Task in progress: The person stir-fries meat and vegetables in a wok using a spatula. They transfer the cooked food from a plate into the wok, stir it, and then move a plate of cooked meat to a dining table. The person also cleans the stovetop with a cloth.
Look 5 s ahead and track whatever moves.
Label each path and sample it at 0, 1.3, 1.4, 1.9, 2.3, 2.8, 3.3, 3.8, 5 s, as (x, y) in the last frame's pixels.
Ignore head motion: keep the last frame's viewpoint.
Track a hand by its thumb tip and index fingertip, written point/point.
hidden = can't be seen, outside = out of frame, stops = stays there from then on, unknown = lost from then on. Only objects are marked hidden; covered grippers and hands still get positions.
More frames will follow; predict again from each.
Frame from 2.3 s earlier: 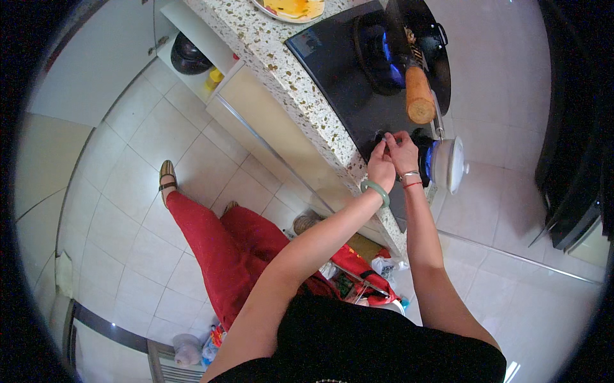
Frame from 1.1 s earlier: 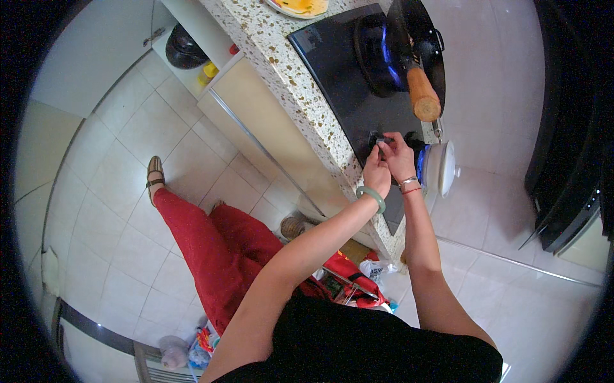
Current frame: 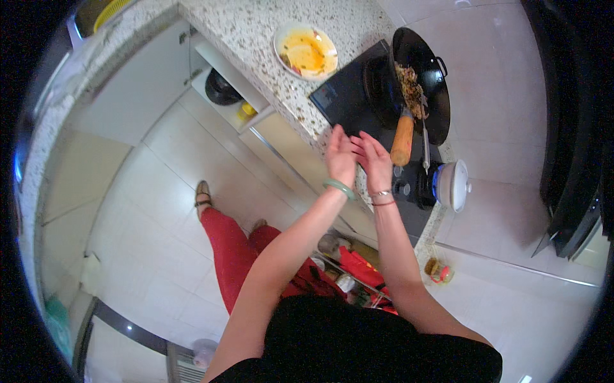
white plate with orange sauce: (306, 52) (325, 11) (365, 11) (402, 35) (408, 45) (408, 49) (407, 52) (403, 50) (383, 36)
metal slotted spatula: (425, 132) (425, 132) (425, 132) (426, 122) (456, 117) (443, 127) (447, 120) (442, 121) (431, 135)
left hand: (346, 136)/(343, 125) outside outside (404, 33)/(396, 16) (411, 48)/(411, 31) (413, 50)/(413, 31) (413, 53)/(413, 35) (409, 49)/(408, 34) (377, 31)/(379, 24)
right hand: (369, 139)/(363, 133) (375, 45)/(360, 45) (421, 55)/(408, 56) (410, 147)/(418, 142) (450, 172)/(442, 159) (433, 165)/(430, 153) (438, 156)/(427, 148) (430, 159)/(422, 151) (454, 110)/(442, 100)

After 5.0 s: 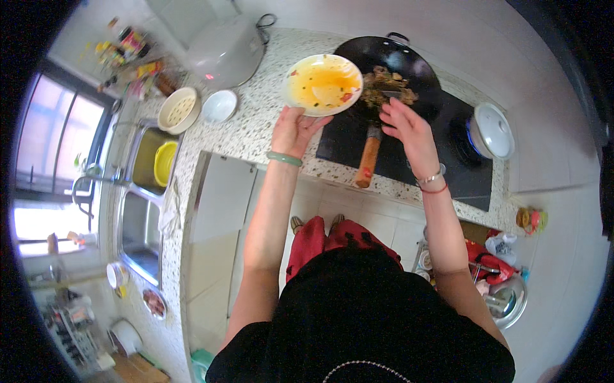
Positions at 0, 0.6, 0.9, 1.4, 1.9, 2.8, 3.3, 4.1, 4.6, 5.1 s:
white plate with orange sauce: (323, 85) (176, 179) (148, 223) (141, 240) (134, 240) (131, 251) (131, 253) (131, 239) (126, 234) (126, 229)
pale dishcloth: (170, 211) (170, 211) (176, 210) (187, 208) (141, 205) (128, 222) (138, 220) (143, 208) (163, 223) (153, 207)
left hand: (302, 109)/(304, 94) (174, 206)/(173, 195) (144, 242)/(148, 237) (136, 258)/(142, 253) (125, 260)/(132, 251) (118, 259)/(126, 252) (118, 259)/(125, 250) (120, 257)/(125, 248) (118, 255)/(122, 247) (107, 257)/(118, 245)
right hand: (394, 113)/(389, 105) (204, 170)/(200, 167) (164, 205)/(166, 205) (184, 189)/(191, 188) (129, 202)/(130, 203) (114, 237)/(114, 236) (120, 238)/(125, 231) (130, 219)/(140, 220) (138, 219)/(144, 227) (122, 212)/(130, 213)

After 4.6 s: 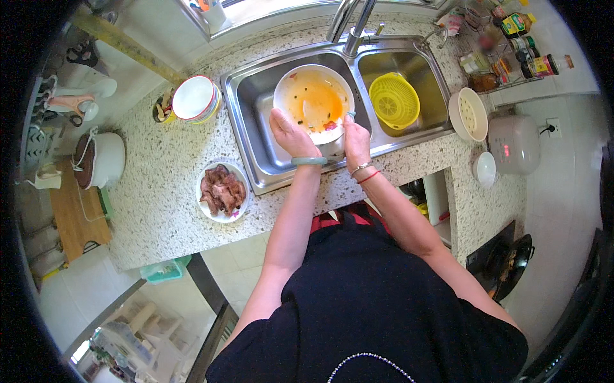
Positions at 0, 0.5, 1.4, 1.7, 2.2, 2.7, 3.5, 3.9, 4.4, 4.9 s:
white plate with orange sauce: (314, 104) (323, 103) (336, 120) (332, 112) (348, 109) (424, 148) (477, 207) (446, 174) (440, 161) (446, 190)
pale dishcloth: (340, 139) (365, 125) (376, 115) (357, 151) (374, 152) (343, 137) (343, 137) (354, 143) (394, 163) (390, 151)
left hand: (273, 112)/(283, 103) (261, 96)/(292, 103) (299, 106)/(315, 122) (299, 113)/(316, 114) (319, 115)/(331, 119) (389, 136)/(393, 138) (459, 190)/(456, 189) (389, 156)/(391, 139) (404, 150)/(414, 146) (433, 152)/(440, 156)
right hand: (347, 116)/(337, 128) (363, 97)/(360, 105) (372, 115)/(369, 126) (367, 127)/(353, 136) (393, 156)/(387, 145) (440, 178)/(433, 169) (465, 225)/(464, 220) (448, 192)/(446, 184) (447, 180)/(446, 172) (453, 205)/(450, 196)

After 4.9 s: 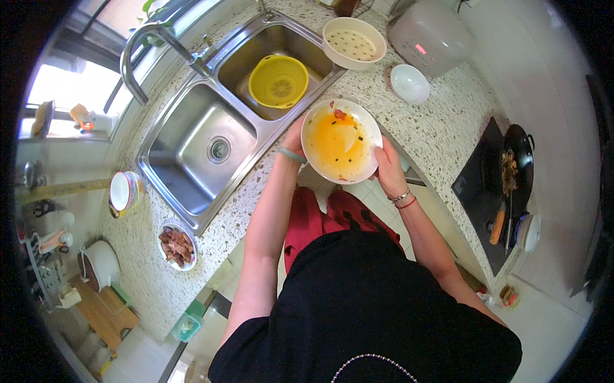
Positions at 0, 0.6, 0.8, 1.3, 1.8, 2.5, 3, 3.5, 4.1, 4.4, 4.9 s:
white plate with orange sauce: (342, 141) (433, 142) (437, 143) (441, 143) (440, 140) (440, 140) hidden hidden hidden hidden hidden
pale dishcloth: (285, 133) (270, 123) (273, 129) (273, 129) (273, 129) (273, 129) (273, 129) (273, 129) hidden hidden hidden
white plate of cooked meat: (178, 246) (178, 246) (178, 246) (178, 246) (178, 246) (187, 230) (186, 235) (171, 309) (201, 382) outside outside
left hand: (316, 109)/(330, 107) (301, 133)/(288, 116) (365, 131)/(359, 118) (417, 121)/(414, 127) (371, 124)/(376, 121) (180, 256)/(180, 253) (183, 258)/(181, 256) (182, 326)/(181, 325) outside outside outside
right hand: (377, 148)/(368, 140) (431, 164)/(431, 160) (430, 164)/(432, 158) (433, 161)/(434, 157) (414, 149)/(403, 146) (187, 206)/(189, 205) (182, 212)/(185, 207) (156, 288)/(159, 284) (185, 370)/(186, 367) outside/(190, 380) outside

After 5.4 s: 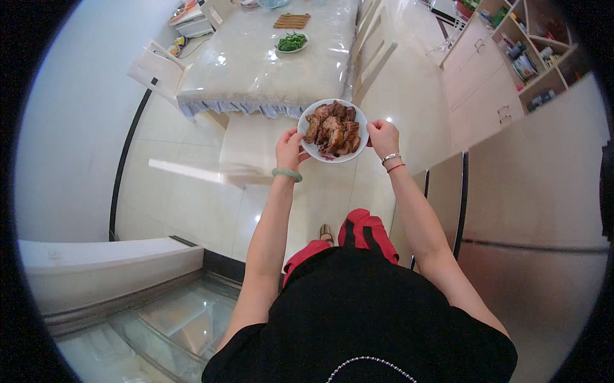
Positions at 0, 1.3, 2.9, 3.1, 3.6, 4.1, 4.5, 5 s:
white plate of cooked meat: (333, 130) (251, 32) (247, 26) (247, 26) (247, 26) hidden hidden hidden
left hand: (300, 134)/(301, 129) (240, 46)/(240, 46) (264, 47)/(268, 50) (236, 55)/(248, 45) (204, 244)/(185, 219) outside outside outside
right hand: (368, 124)/(365, 128) (276, 35)/(275, 36) (293, 16)/(292, 25) (282, 13)/(266, 26) (188, 128)/(179, 161) outside outside outside

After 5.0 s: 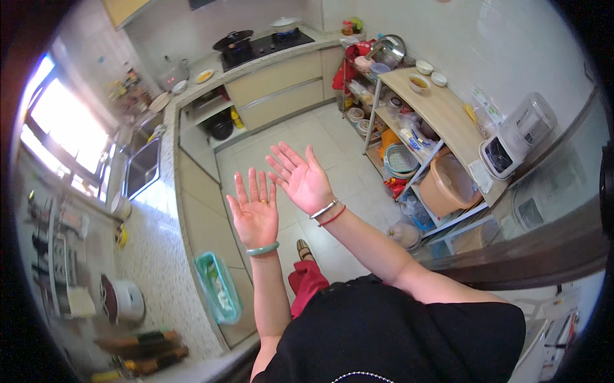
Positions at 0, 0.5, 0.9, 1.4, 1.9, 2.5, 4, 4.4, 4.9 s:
left hand: (227, 197)/(239, 173) (230, 91)/(241, 81) (223, 62)/(230, 57) (221, 51)/(227, 49) (227, 51)/(232, 57) (238, 48)/(242, 51) stops
right hand: (313, 146)/(281, 144) (295, 70)/(279, 71) (268, 37)/(256, 42) (249, 29)/(246, 33) (251, 45)/(255, 41) (253, 27)/(254, 26) (242, 38)/(243, 39) (243, 40)/(242, 39) (253, 28)/(253, 28)

